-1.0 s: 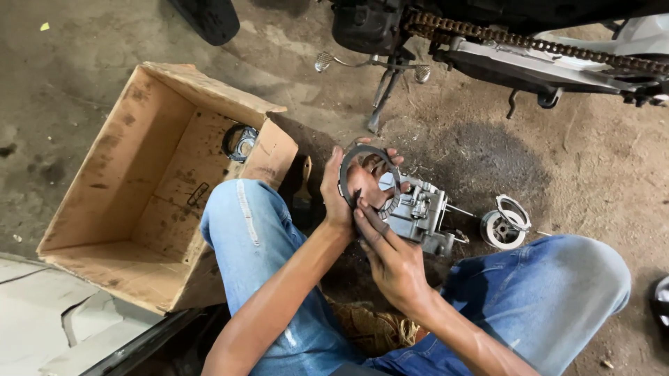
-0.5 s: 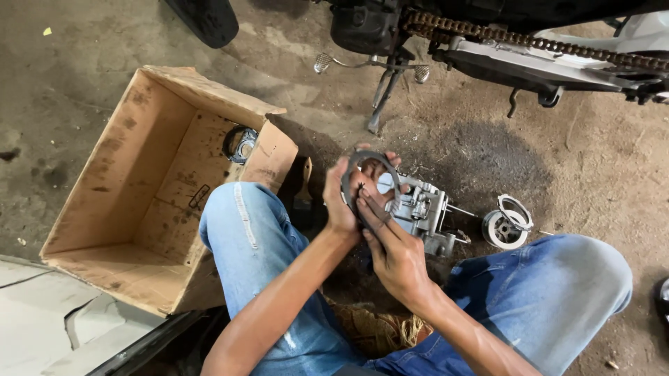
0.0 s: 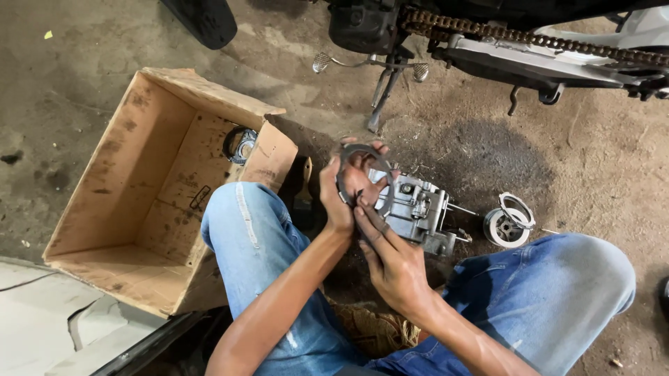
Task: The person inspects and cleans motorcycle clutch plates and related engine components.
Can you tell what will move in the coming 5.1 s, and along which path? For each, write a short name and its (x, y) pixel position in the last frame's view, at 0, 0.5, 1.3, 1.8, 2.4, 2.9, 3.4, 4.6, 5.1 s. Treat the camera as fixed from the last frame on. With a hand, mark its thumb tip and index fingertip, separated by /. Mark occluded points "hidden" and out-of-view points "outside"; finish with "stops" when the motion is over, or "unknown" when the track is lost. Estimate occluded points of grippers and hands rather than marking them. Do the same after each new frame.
dark ring-shaped clutch plate: (365, 181) (369, 185) (366, 184) (366, 185) (362, 177) (379, 181) (382, 174) (373, 178) (373, 176)
small dark piece of sandpaper: (359, 207) (367, 211) (359, 213) (361, 211) (379, 203) (375, 216) (395, 218) (373, 199) (363, 206)
left hand: (333, 157)/(354, 141) (341, 164)/(361, 147) (333, 159)/(357, 145) (336, 162)/(359, 147) (323, 152)/(364, 134) (340, 164)/(375, 136) (345, 151)/(390, 132) (335, 160)/(374, 129) (336, 157)/(374, 128)
right hand: (363, 242)/(356, 212) (370, 229)/(366, 199) (367, 236)/(359, 204) (365, 229)/(359, 197) (384, 219)/(379, 186) (383, 229)/(373, 205) (392, 226)/(391, 201) (382, 224)/(378, 193) (374, 237)/(370, 204)

